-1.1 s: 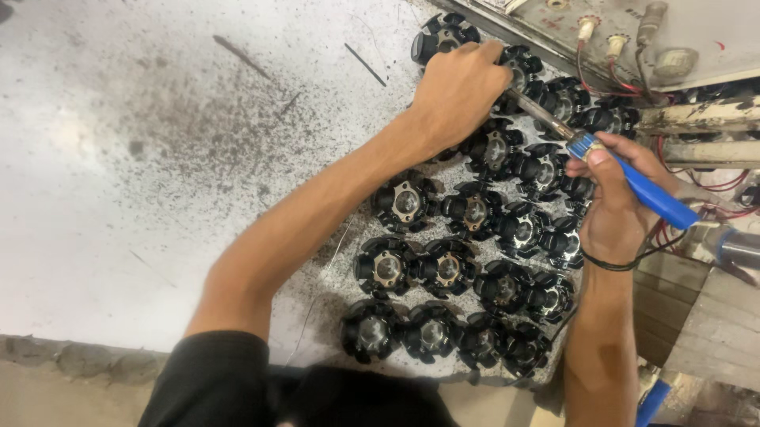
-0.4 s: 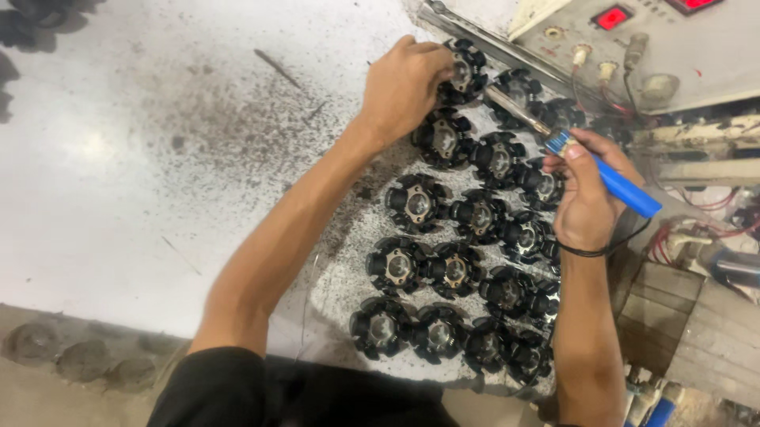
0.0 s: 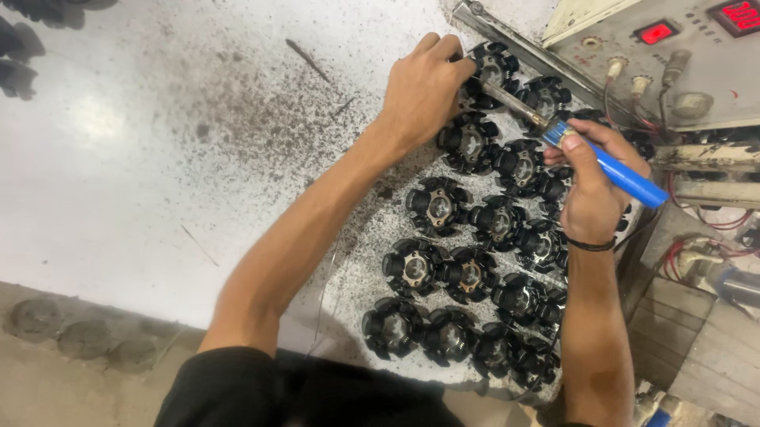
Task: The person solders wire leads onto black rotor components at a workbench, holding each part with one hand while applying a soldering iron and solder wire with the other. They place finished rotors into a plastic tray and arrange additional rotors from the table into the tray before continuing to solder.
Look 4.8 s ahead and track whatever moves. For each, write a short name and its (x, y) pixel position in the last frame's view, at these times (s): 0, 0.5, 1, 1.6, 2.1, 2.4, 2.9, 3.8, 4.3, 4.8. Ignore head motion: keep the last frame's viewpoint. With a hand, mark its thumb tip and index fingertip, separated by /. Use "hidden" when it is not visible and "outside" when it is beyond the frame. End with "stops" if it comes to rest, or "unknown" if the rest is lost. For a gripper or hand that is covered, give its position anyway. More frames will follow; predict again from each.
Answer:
blue-handled soldering iron: (570, 140) (592, 116) (552, 209) (563, 198) (561, 191) (548, 261) (523, 280) (503, 338) (493, 355) (516, 360)
thin solder wire: (328, 275) (335, 262) (287, 300) (290, 302) (287, 302) hidden hidden hidden (288, 305) (271, 321)
left hand: (446, 82)/(464, 71) (474, 78)/(479, 67) (427, 134)/(442, 126) (433, 145)/(444, 136) (454, 134)/(455, 126) (392, 180)/(413, 174) (415, 203)/(426, 199) (372, 268)/(388, 249) (386, 282)/(400, 268) (368, 298)/(379, 283)
right hand: (572, 135)/(573, 122) (588, 100)/(584, 98) (553, 207)/(557, 190) (561, 189)/(558, 177) (563, 183)/(561, 172) (562, 257)/(561, 239) (524, 278)/(527, 261) (509, 343)/(515, 320) (486, 347)/(498, 328) (509, 359)/(515, 336)

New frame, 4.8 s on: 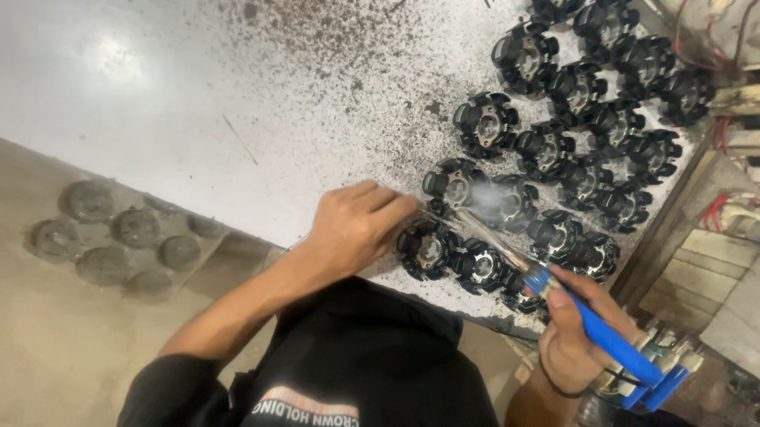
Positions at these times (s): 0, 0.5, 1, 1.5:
blue-handled soldering iron: (552, 293) (484, 358) (475, 354) (487, 312)
thin solder wire: (302, 240) (284, 253) (296, 251) hidden
left hand: (402, 225)/(416, 209) (379, 263)/(402, 249) (386, 273)/(408, 255) (374, 261)/(397, 251)
right hand: (546, 291)/(553, 270) (482, 363)/(496, 338) (465, 359)/(478, 326) (515, 331)/(491, 296)

